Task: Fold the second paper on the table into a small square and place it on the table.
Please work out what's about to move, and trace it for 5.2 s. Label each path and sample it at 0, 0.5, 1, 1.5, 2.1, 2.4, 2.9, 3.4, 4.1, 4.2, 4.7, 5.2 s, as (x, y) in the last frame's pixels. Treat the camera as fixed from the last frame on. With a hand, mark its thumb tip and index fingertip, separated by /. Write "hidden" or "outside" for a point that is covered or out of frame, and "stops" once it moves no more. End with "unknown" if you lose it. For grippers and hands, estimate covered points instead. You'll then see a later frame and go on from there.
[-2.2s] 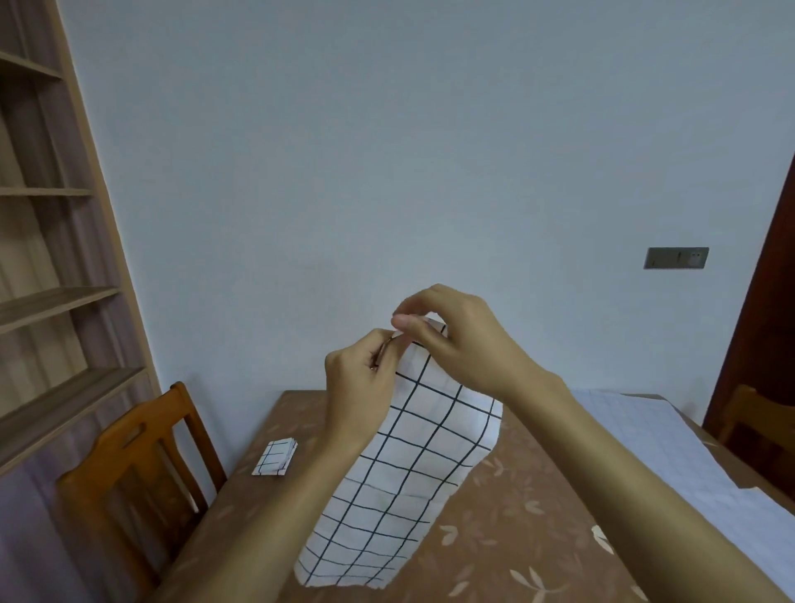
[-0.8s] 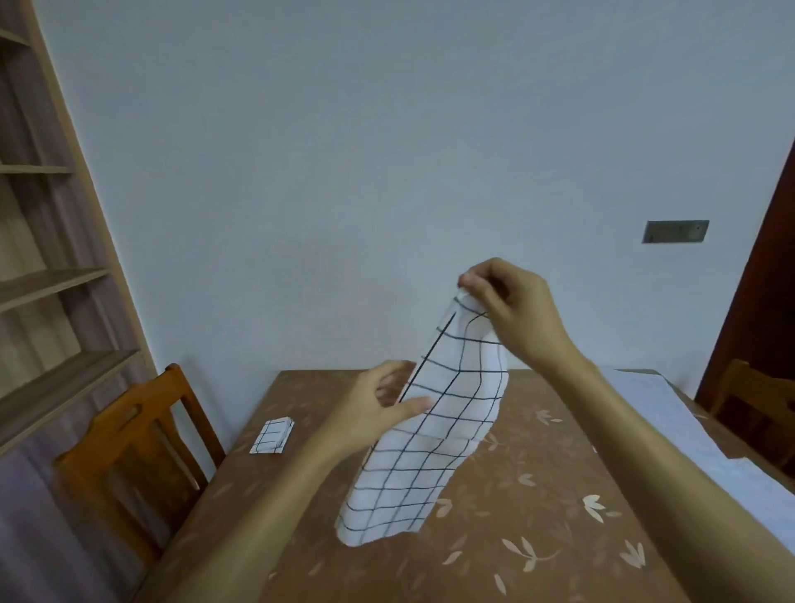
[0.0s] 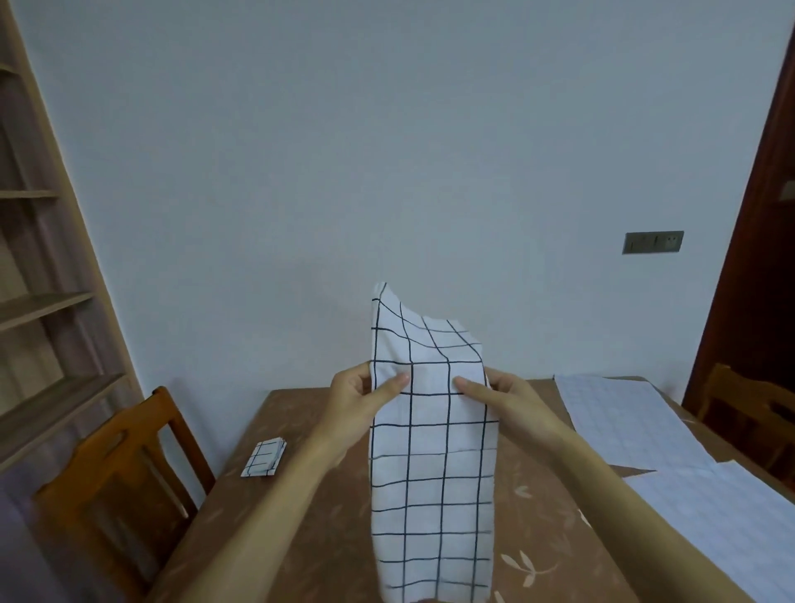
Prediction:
white black-grid cloth: (432, 454) (443, 439) (449, 447) (409, 455) (431, 422) (429, 417) (437, 445) (430, 425) (430, 387) (432, 394) (420, 376) (427, 383)
left hand: (404, 377)/(409, 370) (378, 363)/(386, 353) (368, 367)/(387, 356) (345, 355)/(386, 351) (385, 368)/(386, 349) (375, 354)/(380, 339) (372, 371)/(383, 354) (361, 354)/(372, 354) (389, 370)/(390, 353) (388, 373)/(391, 361) (378, 353)/(377, 340) (367, 355)/(374, 344)
right hand: (459, 380)/(447, 380) (473, 362)/(460, 353) (484, 369)/(470, 364) (460, 379)/(457, 356) (460, 363)/(459, 342) (465, 371)/(455, 362) (476, 359)/(479, 367) (498, 354)/(467, 360) (462, 362)/(460, 361) (465, 356)/(459, 355) (455, 392)/(458, 385) (467, 381)/(458, 365)

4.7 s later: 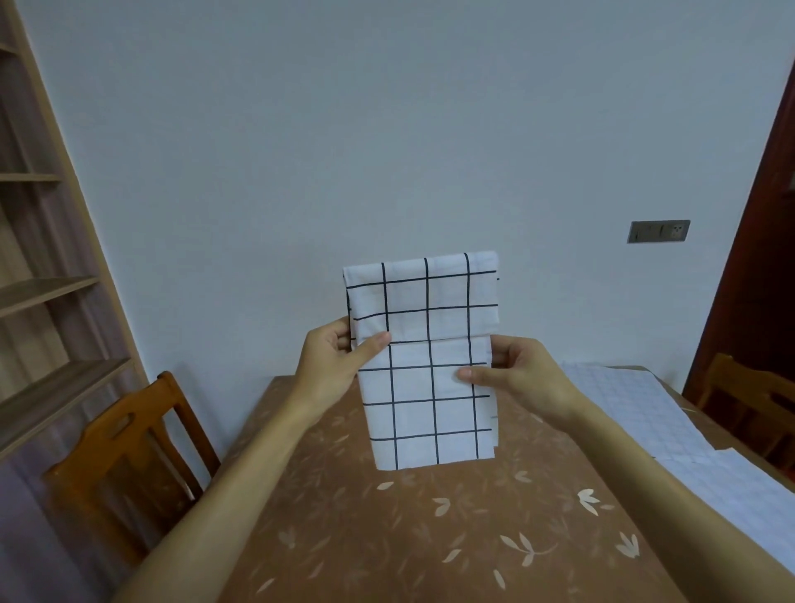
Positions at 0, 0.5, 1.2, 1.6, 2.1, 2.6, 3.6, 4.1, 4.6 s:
white black-grid cloth: (425, 358) (432, 366) (443, 373) (441, 370) (438, 402) (428, 339) (431, 332) (432, 346) (439, 379)
left hand: (384, 336)/(382, 322) (372, 338)/(379, 326) (386, 355)/(387, 335) (379, 351)/(381, 337) (388, 350)/(396, 339) (392, 344)/(388, 335) (415, 338)/(404, 333) (397, 345)/(404, 339) (393, 347)/(408, 360)
right hand: (460, 374)/(463, 367) (471, 363)/(463, 348) (472, 327)/(476, 354) (480, 348)/(468, 337) (501, 369)/(475, 370) (495, 329)/(454, 342) (448, 346)/(440, 339) (461, 353)/(439, 350) (479, 349)/(462, 363)

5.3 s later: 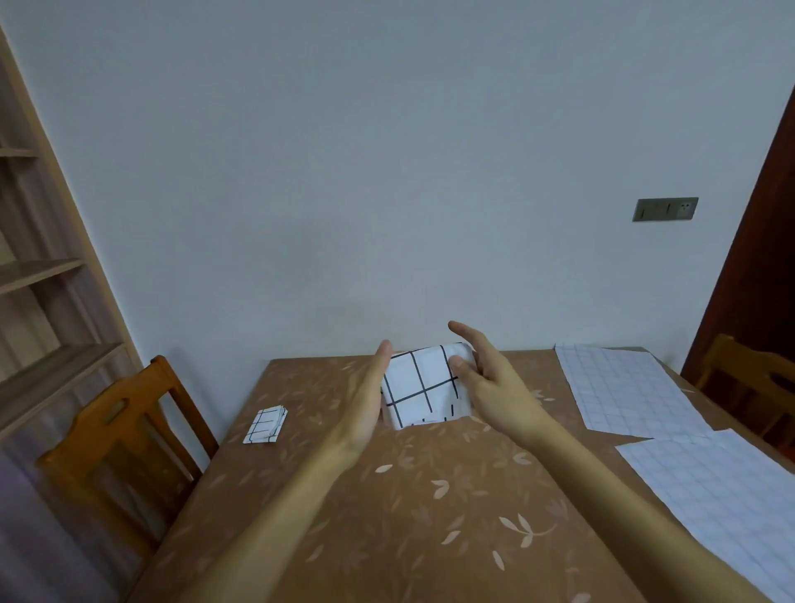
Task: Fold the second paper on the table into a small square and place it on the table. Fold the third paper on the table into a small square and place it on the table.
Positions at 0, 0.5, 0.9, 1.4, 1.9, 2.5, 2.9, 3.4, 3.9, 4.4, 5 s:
white black-grid cloth: (426, 385) (426, 424) (418, 504) (403, 513) outside outside stops
white black-grid cloth: (723, 497) (723, 497) (723, 497) (723, 497) (723, 497) (723, 497) (723, 497) (723, 497) (723, 497) (723, 497) (788, 533)
left hand: (394, 344)/(411, 375) (408, 409)/(411, 405) (408, 476)/(412, 480) (393, 517)/(397, 516) outside/(363, 576) outside/(381, 596) (391, 594)/(395, 580) outside outside outside outside
right hand: (454, 355)/(447, 321) (440, 380)/(442, 406) (423, 451)/(440, 469) (407, 532)/(402, 533) (408, 587)/(412, 576) outside outside/(450, 594) outside outside outside outside

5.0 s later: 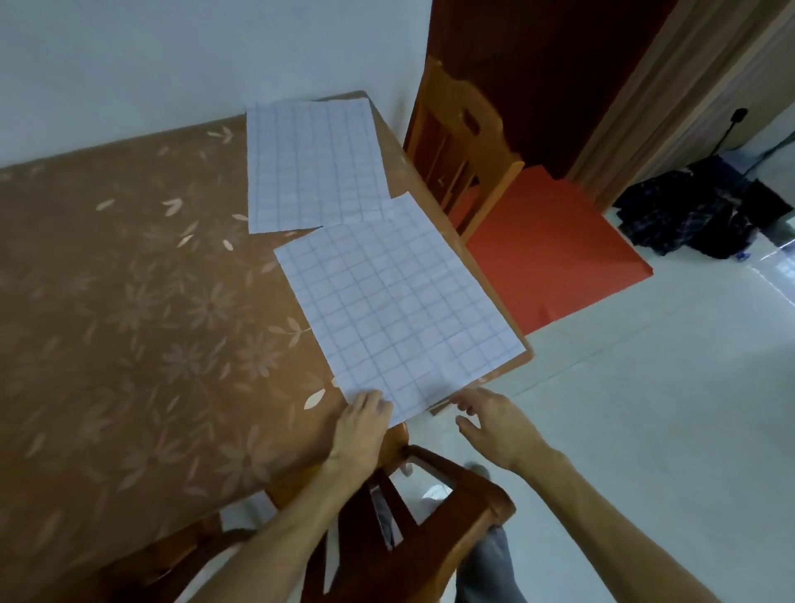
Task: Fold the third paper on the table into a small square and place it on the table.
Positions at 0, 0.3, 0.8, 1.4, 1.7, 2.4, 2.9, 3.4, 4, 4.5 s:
white black-grid cloth: (395, 305) (394, 312) (365, 307) (298, 276) (296, 254) (225, 236) (205, 189) (207, 168) (216, 151) (234, 160)
left hand: (372, 434)/(385, 405) (372, 412)/(377, 412) (326, 343)/(333, 338) (10, 219)/(14, 195) outside/(24, 50) unknown
right hand: (460, 413)/(453, 399) (469, 396)/(456, 376) (487, 325)/(473, 326) (453, 165)/(436, 168) (367, 117)/(343, 123) outside unknown

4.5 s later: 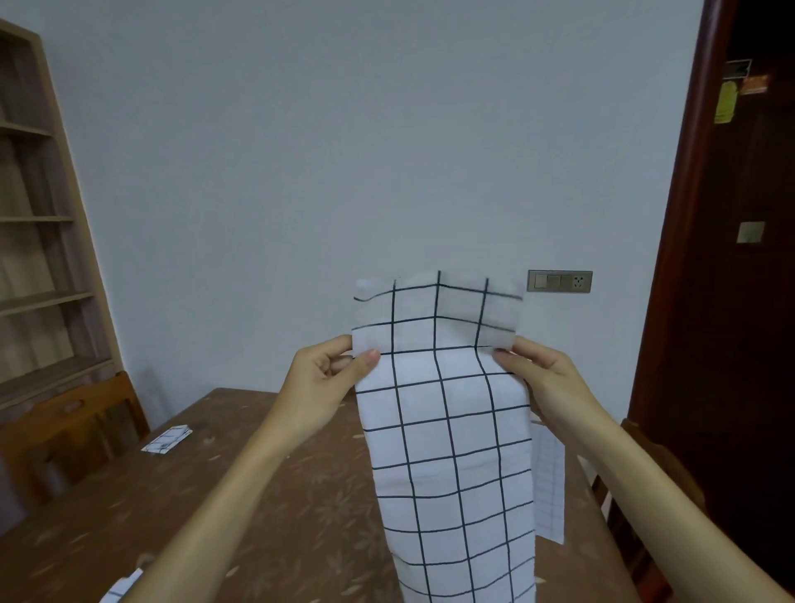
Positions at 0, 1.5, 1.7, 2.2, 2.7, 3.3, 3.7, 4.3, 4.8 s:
white black-grid cloth: (450, 438) (427, 459) (419, 457) (417, 471) (432, 462) (430, 443) (442, 426) (424, 423) (450, 468)
left hand: (375, 355)/(383, 366) (389, 374)/(394, 362) (384, 372)/(385, 366) (365, 387)/(374, 370) (345, 368)/(371, 379) (383, 361)/(376, 333) (390, 385)/(396, 369) (370, 377)/(373, 364) (371, 385)/(381, 381)
right hand: (496, 355)/(476, 354) (477, 389)/(478, 375) (478, 401)/(474, 389) (494, 396)/(478, 378) (512, 376)/(491, 382) (467, 399)/(464, 368) (475, 378)/(472, 367) (472, 376)/(462, 365) (502, 394)/(492, 381)

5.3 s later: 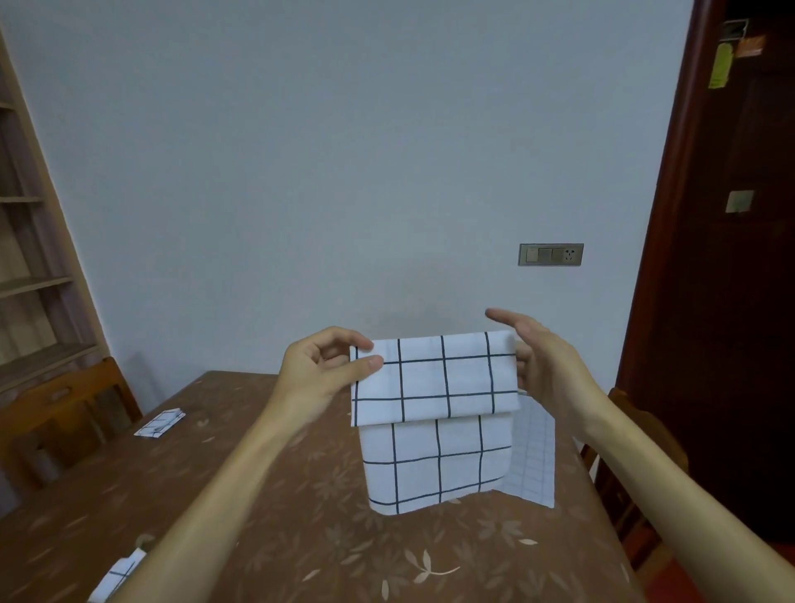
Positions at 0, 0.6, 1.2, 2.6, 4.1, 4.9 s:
white black-grid cloth: (435, 420) (443, 422) (425, 369) (423, 366) (460, 409) (448, 453)
left hand: (379, 360)/(370, 351) (426, 409)/(427, 389) (394, 357)/(394, 348) (399, 338)/(422, 343) (426, 374)/(435, 380) (444, 405)/(445, 391)
right hand: (507, 323)/(483, 318) (453, 377)/(453, 336) (456, 379)/(449, 362) (445, 406)/(435, 386) (500, 373)/(468, 382) (458, 412)/(446, 402)

